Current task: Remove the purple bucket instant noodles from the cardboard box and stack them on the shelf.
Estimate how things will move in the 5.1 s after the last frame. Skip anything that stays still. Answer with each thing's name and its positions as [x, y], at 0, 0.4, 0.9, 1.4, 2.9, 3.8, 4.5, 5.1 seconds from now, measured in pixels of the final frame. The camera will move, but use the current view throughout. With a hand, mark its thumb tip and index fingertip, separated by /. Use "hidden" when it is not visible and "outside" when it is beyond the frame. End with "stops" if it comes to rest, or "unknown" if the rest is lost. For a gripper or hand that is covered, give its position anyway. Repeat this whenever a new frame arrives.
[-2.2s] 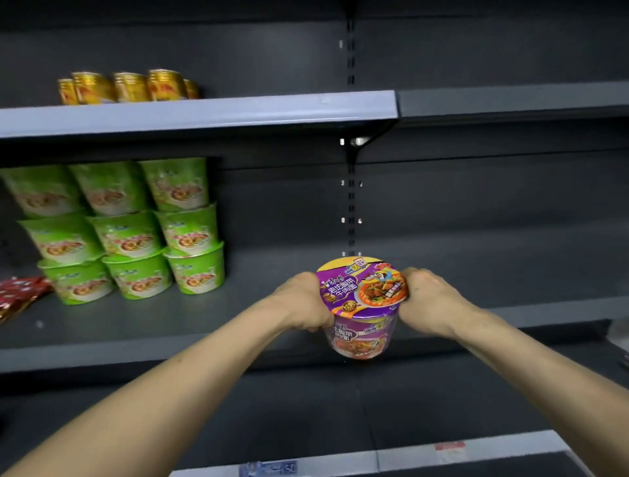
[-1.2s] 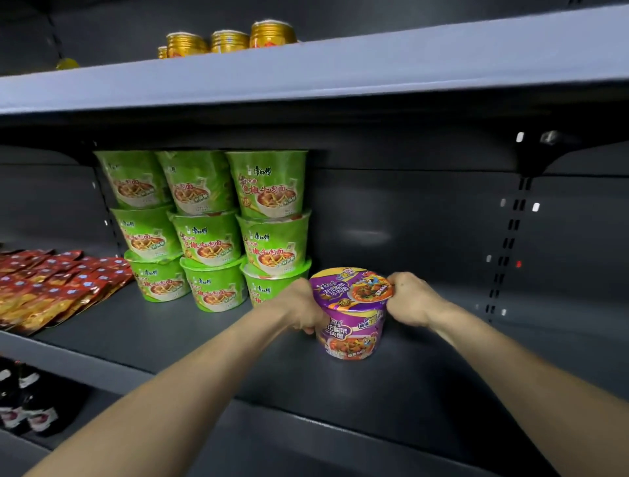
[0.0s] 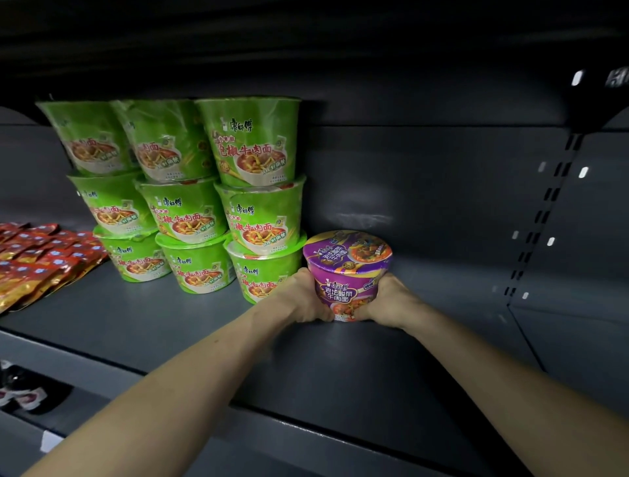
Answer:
left hand: [338, 322]/[316, 280] [337, 320]/[315, 279] [308, 332]/[308, 317] outside unknown
right hand: [342, 322]/[359, 288] [347, 319]/[359, 293] [387, 354]/[394, 345] outside unknown

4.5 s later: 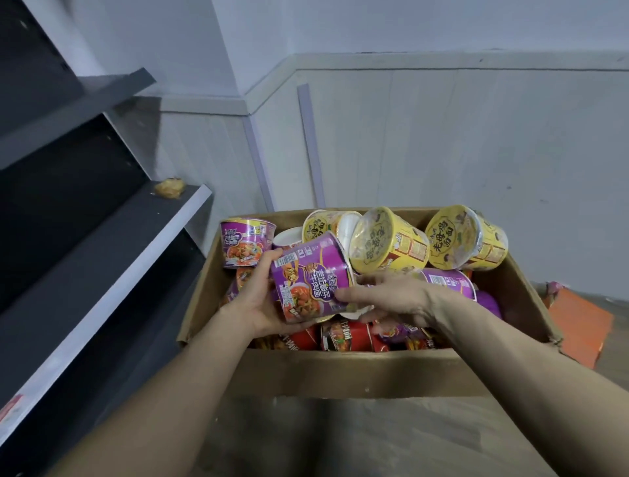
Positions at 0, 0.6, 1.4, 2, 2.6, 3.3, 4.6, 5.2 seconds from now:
purple instant noodle bucket: [312, 279] [281, 270] [55, 327] outside hidden hidden hidden hidden
left hand: [292, 252]/[311, 277] [278, 277]/[280, 257] [78, 365]/[78, 300] outside unknown
right hand: [332, 295]/[348, 291] [318, 238]/[308, 244] [128, 290]/[131, 275] outside unknown

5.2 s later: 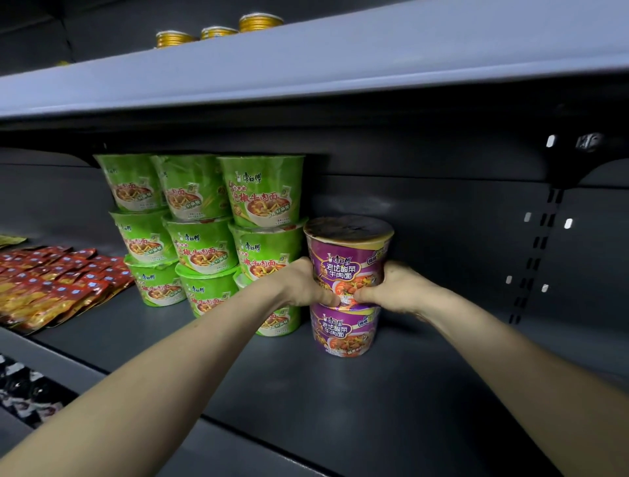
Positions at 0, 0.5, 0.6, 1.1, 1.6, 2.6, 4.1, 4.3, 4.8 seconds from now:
left hand: [341, 303]/[328, 273] [336, 311]/[312, 283] [334, 313]/[310, 286] [358, 362]/[348, 341] outside unknown
right hand: [347, 299]/[358, 273] [353, 311]/[368, 290] [358, 312]/[372, 292] [409, 403]/[417, 377] outside unknown

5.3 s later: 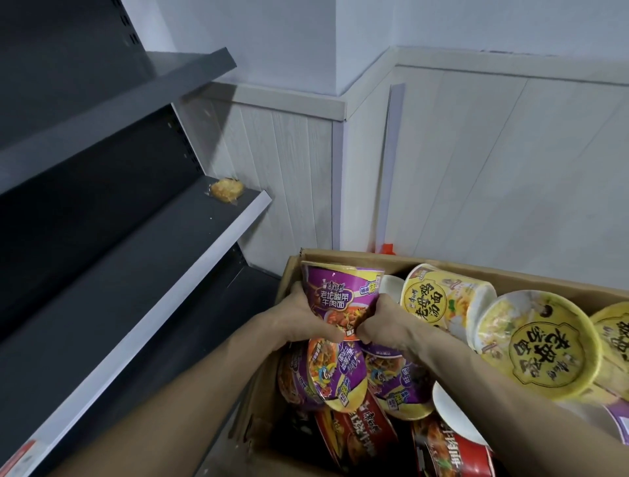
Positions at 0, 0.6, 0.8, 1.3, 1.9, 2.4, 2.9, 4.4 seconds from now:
purple instant noodle bucket: [341, 299] [321, 299] [251, 297] outside hidden hidden hidden hidden
left hand: [349, 344]/[318, 287] [318, 382]/[270, 275] [249, 396]/[199, 299] outside unknown
right hand: [357, 339]/[361, 315] [350, 350]/[343, 306] [281, 352]/[292, 274] outside unknown

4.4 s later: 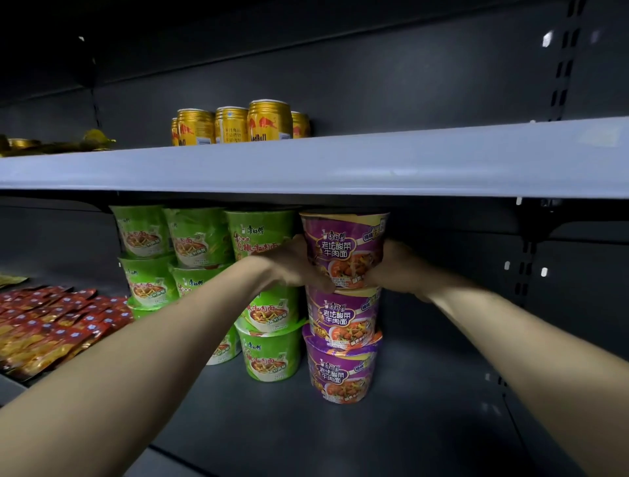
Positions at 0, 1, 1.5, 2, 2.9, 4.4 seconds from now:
left hand: [336, 297]/[328, 254] [333, 353]/[310, 319] [344, 346]/[319, 313] [330, 375]/[316, 361] unknown
right hand: [352, 285]/[359, 250] [352, 352]/[353, 326] [336, 342]/[355, 323] [351, 417]/[369, 406] unknown

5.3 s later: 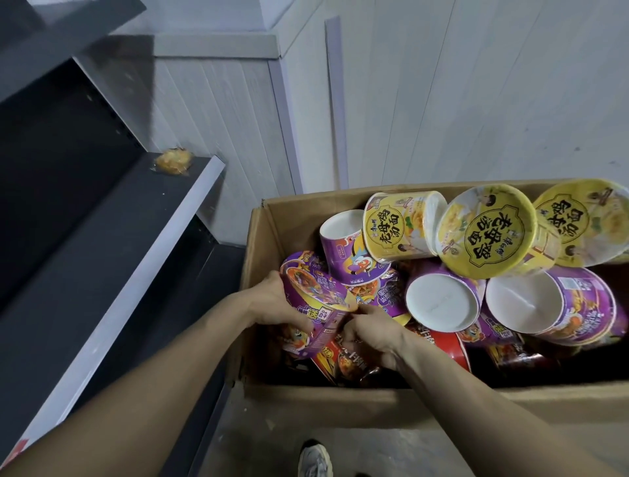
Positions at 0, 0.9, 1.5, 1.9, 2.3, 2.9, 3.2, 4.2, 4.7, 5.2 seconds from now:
purple instant noodle bucket: [316, 303] [227, 262] outside hidden hidden hidden hidden hidden hidden hidden
left hand: [312, 326]/[283, 277] [245, 314]/[195, 226] outside unknown
right hand: [348, 346]/[336, 325] [279, 276]/[260, 197] outside unknown

